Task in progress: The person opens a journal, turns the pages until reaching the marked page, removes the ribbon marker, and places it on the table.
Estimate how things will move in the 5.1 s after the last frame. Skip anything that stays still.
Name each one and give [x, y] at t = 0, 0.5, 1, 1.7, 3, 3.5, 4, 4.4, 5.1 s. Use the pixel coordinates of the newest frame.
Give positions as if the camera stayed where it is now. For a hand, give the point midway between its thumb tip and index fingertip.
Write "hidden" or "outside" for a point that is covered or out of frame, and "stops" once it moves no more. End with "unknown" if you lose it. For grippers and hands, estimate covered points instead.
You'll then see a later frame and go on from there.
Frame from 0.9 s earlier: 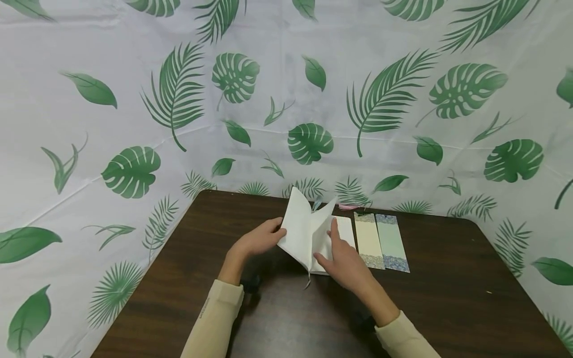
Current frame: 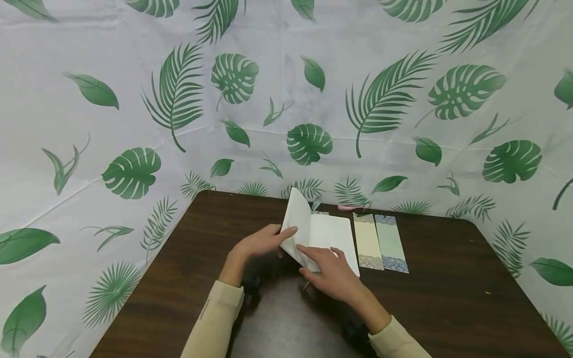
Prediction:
left hand: [299, 233] [291, 236] stops
right hand: [301, 257] [307, 259] [323, 268] [330, 267] [338, 240] [328, 236] [302, 258] [298, 263] [315, 267]

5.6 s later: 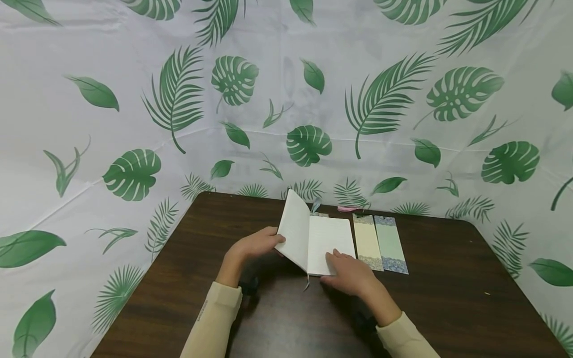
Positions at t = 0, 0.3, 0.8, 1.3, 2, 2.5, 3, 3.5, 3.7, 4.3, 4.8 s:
right hand: [327, 268] [329, 267] [330, 266] [337, 256] [322, 253] [311, 261] [310, 262] [306, 256] [308, 260] [323, 265] [326, 264]

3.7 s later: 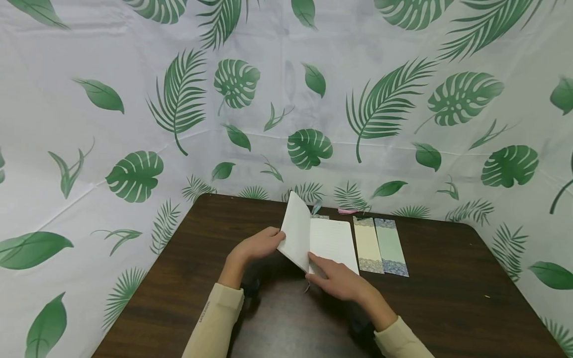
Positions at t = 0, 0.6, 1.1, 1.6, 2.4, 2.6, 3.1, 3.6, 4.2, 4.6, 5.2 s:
right hand: [309, 263] [324, 268] [327, 267] [331, 266] [343, 238] [331, 240] [307, 259] [305, 265] [316, 268] [327, 270] [329, 269]

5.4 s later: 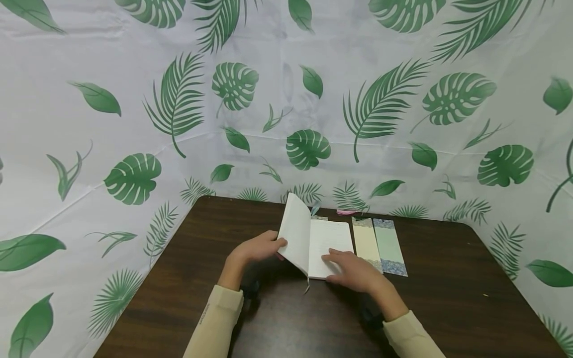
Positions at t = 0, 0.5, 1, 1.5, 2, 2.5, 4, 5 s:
right hand: [328, 268] [329, 267] [338, 269] [343, 237] [317, 255] [309, 261] [331, 266] [338, 267]

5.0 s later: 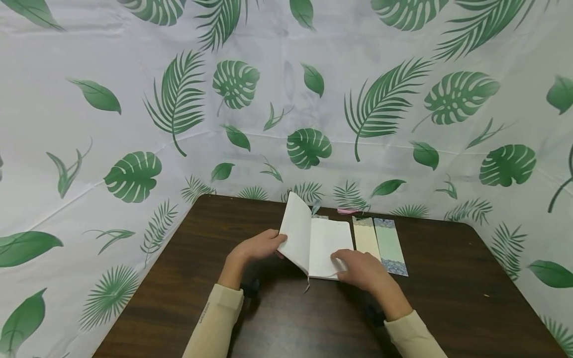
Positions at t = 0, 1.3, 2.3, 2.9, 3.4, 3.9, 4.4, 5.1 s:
right hand: [339, 267] [316, 263] [314, 266] [327, 266] [328, 266] [334, 265] [342, 256] [329, 245]

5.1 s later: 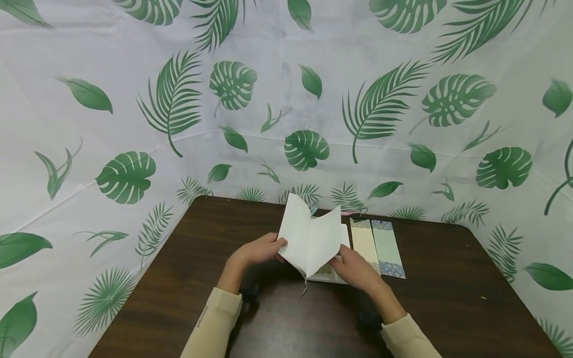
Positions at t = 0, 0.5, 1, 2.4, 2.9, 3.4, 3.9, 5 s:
cream bookmark with patterned ends: hidden hidden [318, 242] [318, 244] [318, 244] [340, 233] [381, 226] [411, 245]
right hand: [327, 248] [316, 264] [304, 264] [333, 248] [332, 251] [355, 239] [397, 234] [433, 253]

